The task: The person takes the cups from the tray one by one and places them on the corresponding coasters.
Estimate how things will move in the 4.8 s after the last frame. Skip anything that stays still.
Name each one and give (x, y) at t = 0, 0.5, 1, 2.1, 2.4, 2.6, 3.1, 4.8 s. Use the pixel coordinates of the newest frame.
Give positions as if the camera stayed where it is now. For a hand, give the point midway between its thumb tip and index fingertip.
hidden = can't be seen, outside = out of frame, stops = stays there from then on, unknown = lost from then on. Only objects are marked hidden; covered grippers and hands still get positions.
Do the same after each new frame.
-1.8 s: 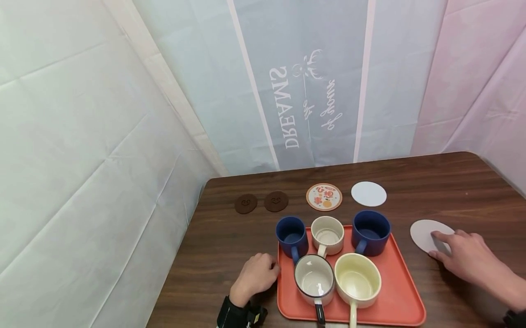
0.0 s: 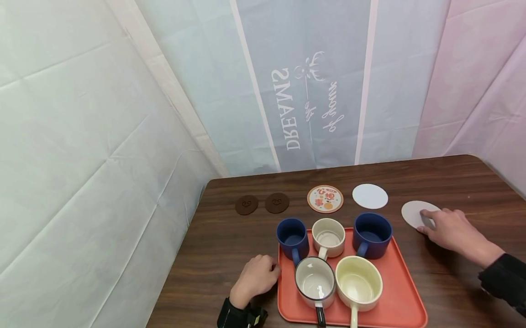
large pale gray round coaster: (422, 215) (419, 208) (417, 202) (415, 194) stops
left hand: (280, 276) (280, 276) (280, 277) (280, 276) (280, 276) (280, 276) (279, 275) (301, 266)
right hand: (432, 224) (428, 215) (424, 209) (422, 198) (423, 199) (425, 202) (404, 237) (399, 253)

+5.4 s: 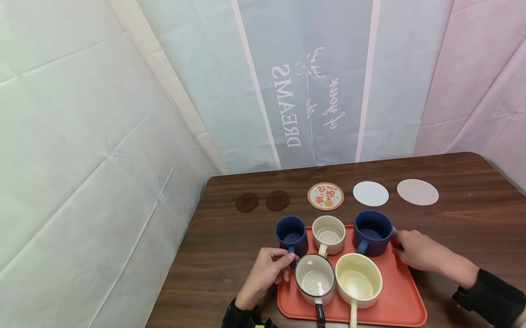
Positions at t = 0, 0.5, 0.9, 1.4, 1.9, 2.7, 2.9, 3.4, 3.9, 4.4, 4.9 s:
small dark blue mug: (292, 235) (291, 234) (287, 231) (277, 225) (268, 218) (256, 211) (254, 209) (247, 206) (244, 202) (243, 196) (243, 195)
left hand: (301, 261) (297, 260) (294, 256) (283, 249) (273, 241) (261, 230) (257, 227) (249, 223) (245, 217) (244, 210) (243, 208)

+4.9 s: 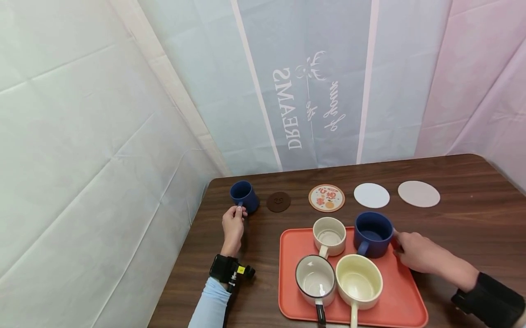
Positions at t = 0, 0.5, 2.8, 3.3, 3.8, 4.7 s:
left hand: (244, 209) (244, 207) (243, 208) (234, 209) (260, 215) (319, 247)

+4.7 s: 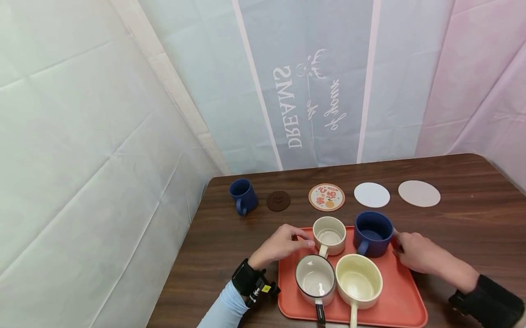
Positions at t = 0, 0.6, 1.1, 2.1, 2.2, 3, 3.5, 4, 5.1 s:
small cream cup: (330, 235) (329, 235) (330, 235) (329, 236) (329, 236) (328, 236) (322, 227) (314, 217) (293, 201)
left hand: (319, 247) (328, 256) (327, 256) (322, 253) (321, 254) (319, 252) (316, 245) (312, 236) (300, 218)

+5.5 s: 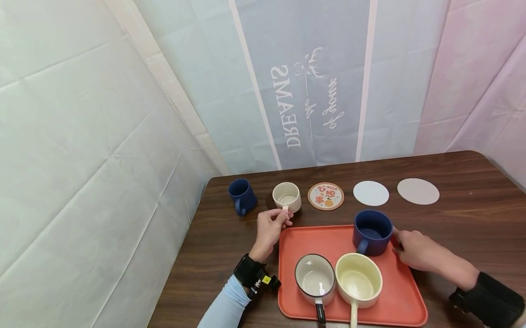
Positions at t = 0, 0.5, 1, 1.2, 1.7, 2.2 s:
small cream cup: (287, 198) (281, 193) (276, 190) stops
left hand: (294, 213) (287, 209) (282, 205) stops

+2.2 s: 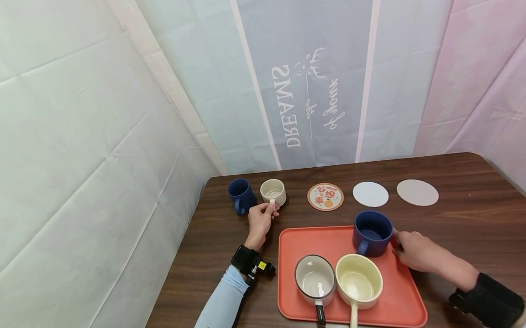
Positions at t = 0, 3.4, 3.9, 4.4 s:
white mug with black rim and handle: (315, 279) (315, 278) (316, 273) (316, 259)
left hand: (279, 205) outside (328, 323) (320, 299)

